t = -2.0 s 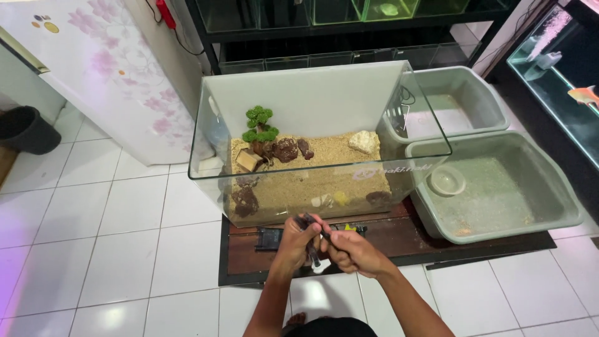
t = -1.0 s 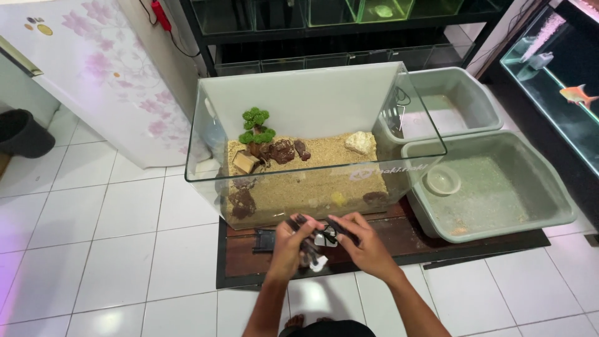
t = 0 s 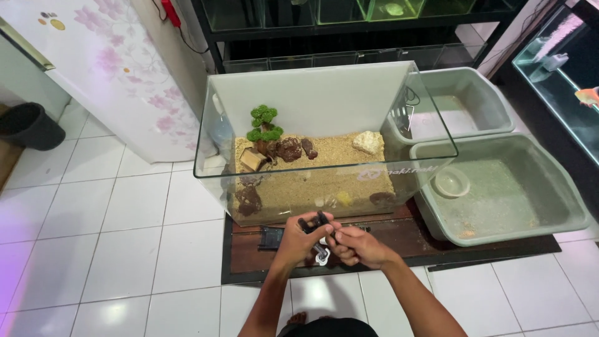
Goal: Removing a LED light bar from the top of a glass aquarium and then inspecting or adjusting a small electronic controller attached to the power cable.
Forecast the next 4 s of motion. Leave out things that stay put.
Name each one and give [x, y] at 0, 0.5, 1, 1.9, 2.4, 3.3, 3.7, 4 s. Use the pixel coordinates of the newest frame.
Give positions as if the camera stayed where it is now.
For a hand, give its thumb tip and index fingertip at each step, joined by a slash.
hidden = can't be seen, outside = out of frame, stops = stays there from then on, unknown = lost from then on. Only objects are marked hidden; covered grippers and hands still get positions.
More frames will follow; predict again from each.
bunch of dark plastic tube fittings: [314, 224] [310, 221] [310, 222] [308, 228] [315, 225] [329, 225] stops
filter pipe with white end: [321, 251] [319, 247] [329, 232] [384, 228] stops
left hand: [332, 228]/[332, 214] [325, 219]/[323, 209] [321, 214]/[319, 208] [316, 220]/[314, 217] [327, 220]/[325, 215] [319, 216]/[326, 223] [319, 219]/[325, 235] [320, 216]/[327, 232]
right hand: [333, 234]/[331, 243] [330, 227]/[328, 238] [328, 241]/[328, 238] [383, 226]/[388, 231] [332, 235]/[329, 247] [328, 223]/[328, 230] stops

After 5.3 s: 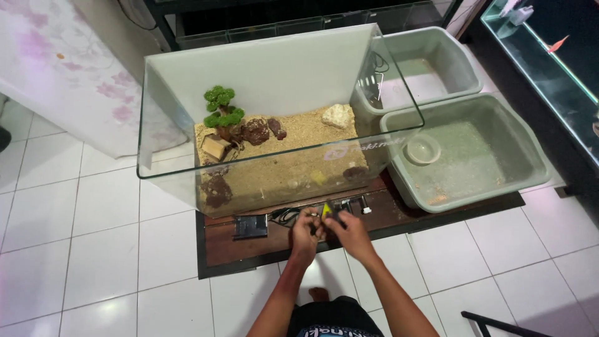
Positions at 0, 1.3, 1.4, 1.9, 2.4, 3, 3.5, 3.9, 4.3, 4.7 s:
bunch of dark plastic tube fittings: [320, 219] [308, 254] [304, 242] [301, 221] [321, 270] [291, 213] [309, 230] [311, 219] [316, 215] [320, 212]
left hand: [313, 219]/[317, 211] [310, 261]/[320, 266] [312, 247]/[321, 248] [303, 210]/[312, 221] [317, 284]/[342, 274] [295, 199]/[297, 198] [315, 224]/[320, 233] [313, 222]/[316, 227] [319, 213]/[326, 223] [324, 204]/[330, 212]
right hand: [323, 220]/[330, 226] [321, 276]/[312, 288] [319, 261]/[317, 278] [308, 230]/[300, 221] [345, 264]/[316, 274] [307, 228]/[298, 209] [320, 223]/[309, 206] [317, 213]/[305, 203] [321, 200]/[309, 199] [316, 192]/[306, 191]

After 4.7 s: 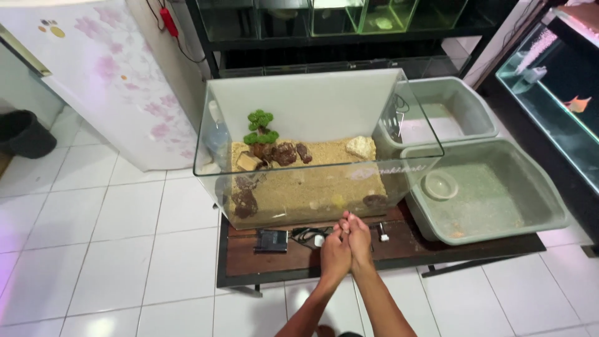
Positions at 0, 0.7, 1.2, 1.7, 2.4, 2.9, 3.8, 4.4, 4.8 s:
bunch of dark plastic tube fittings: [343, 232] [340, 235] [339, 233] [340, 235] [338, 228] [323, 247] [318, 258] [309, 269] [310, 273]
left hand: [348, 225]/[352, 234] [344, 234]/[346, 243] [342, 227]/[347, 236] [345, 228]/[352, 240] [339, 232]/[345, 235] [323, 229]/[337, 226] [317, 237]/[322, 248] [307, 244]/[314, 251] [316, 248]/[318, 255]
right hand: [341, 212]/[331, 211] [337, 213]/[328, 212] [339, 211]/[331, 210] [342, 216]/[335, 215] [345, 212]/[336, 210] [374, 197]/[360, 197] [327, 250]/[322, 237] [379, 239]/[380, 230] [366, 240]/[373, 235]

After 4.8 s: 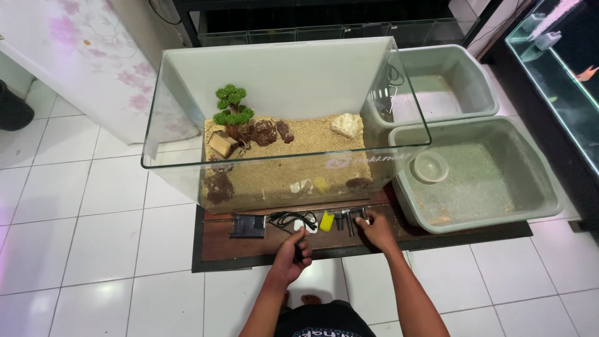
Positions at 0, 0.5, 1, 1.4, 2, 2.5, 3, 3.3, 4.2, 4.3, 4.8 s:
bunch of dark plastic tube fittings: [298, 252] [298, 252] [301, 252] [298, 248] [300, 246] [309, 239] [318, 234] [356, 230] [445, 133] [443, 120] [416, 102]
left hand: [304, 226]/[306, 233] [295, 228]/[304, 235] [297, 231]/[305, 235] [291, 226]/[305, 229] [294, 224]/[308, 230] [293, 230]/[304, 222] [305, 220]/[313, 208] [348, 210]/[362, 204] [429, 112]/[435, 107] [431, 97]/[424, 92] [393, 88]/[410, 89]
right hand: [356, 218]/[365, 211] [357, 214]/[361, 212] [343, 222]/[341, 208] [338, 217]/[335, 210] [302, 237]/[295, 231] [309, 230]/[305, 220] [314, 232]/[311, 224] [347, 231]/[344, 225] [430, 136]/[424, 138] [426, 126]/[421, 129] [405, 96]/[401, 102]

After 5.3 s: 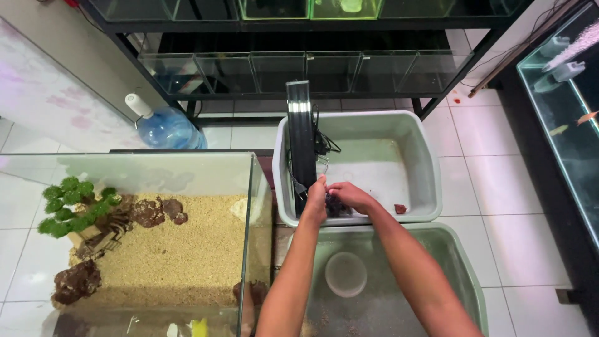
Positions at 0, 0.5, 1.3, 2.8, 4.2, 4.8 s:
black filter housing: [131, 313] [131, 313] [131, 313] [131, 313] outside outside
black power cord with white tag: [186, 306] [186, 306] [186, 306] [199, 310] [185, 335] [191, 336]
yellow sponge: [215, 317] [215, 317] [215, 317] [215, 317] outside outside
left hand: [325, 172]/[329, 181] [333, 177]/[336, 175] outside/[289, 335] outside/[163, 328] outside outside
right hand: [327, 191]/[323, 192] [348, 182]/[340, 180] outside/[293, 336] [244, 324]/[247, 313] outside/[223, 312] [254, 325]/[266, 306]

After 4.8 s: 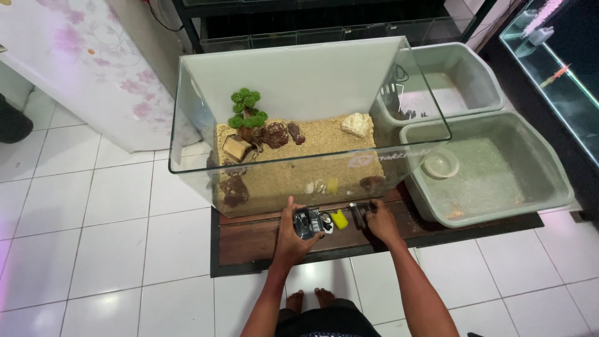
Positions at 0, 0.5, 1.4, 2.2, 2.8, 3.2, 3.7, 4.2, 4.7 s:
filter pipe with white end: [369, 209] [351, 206] [340, 222] [331, 202] [330, 215] [332, 213] [330, 211] [320, 204] [310, 201]
black filter housing: [307, 223] [317, 221] [313, 218] [314, 219] [332, 233] [334, 231] [331, 225] [312, 216] [306, 217]
black power cord with white tag: [325, 223] [324, 226] [322, 231] [323, 233] [307, 222] [309, 222] [306, 220] [325, 238] [322, 237]
yellow sponge: [340, 220] [340, 220] [340, 220] [340, 220] [340, 220] [340, 220] [340, 220] [340, 220] [341, 204]
long dark plastic tube: [358, 217] [353, 215] [334, 232] [327, 218] hidden hidden hidden hidden hidden
left hand: [324, 233]/[289, 196] [336, 236]/[319, 199] [331, 226]/[324, 214] [334, 238]/[302, 191] [357, 247]/[338, 219] [358, 241]/[341, 220] [355, 234]/[336, 216] [333, 229]/[304, 198] [324, 229]/[298, 202]
right hand: [369, 213]/[372, 201] [357, 207]/[350, 197] [325, 214]/[316, 213] [338, 206]/[334, 198] [349, 226]/[340, 221] [339, 239]/[337, 231] [338, 243]/[339, 230] [348, 208]/[346, 199] [342, 214]/[350, 195]

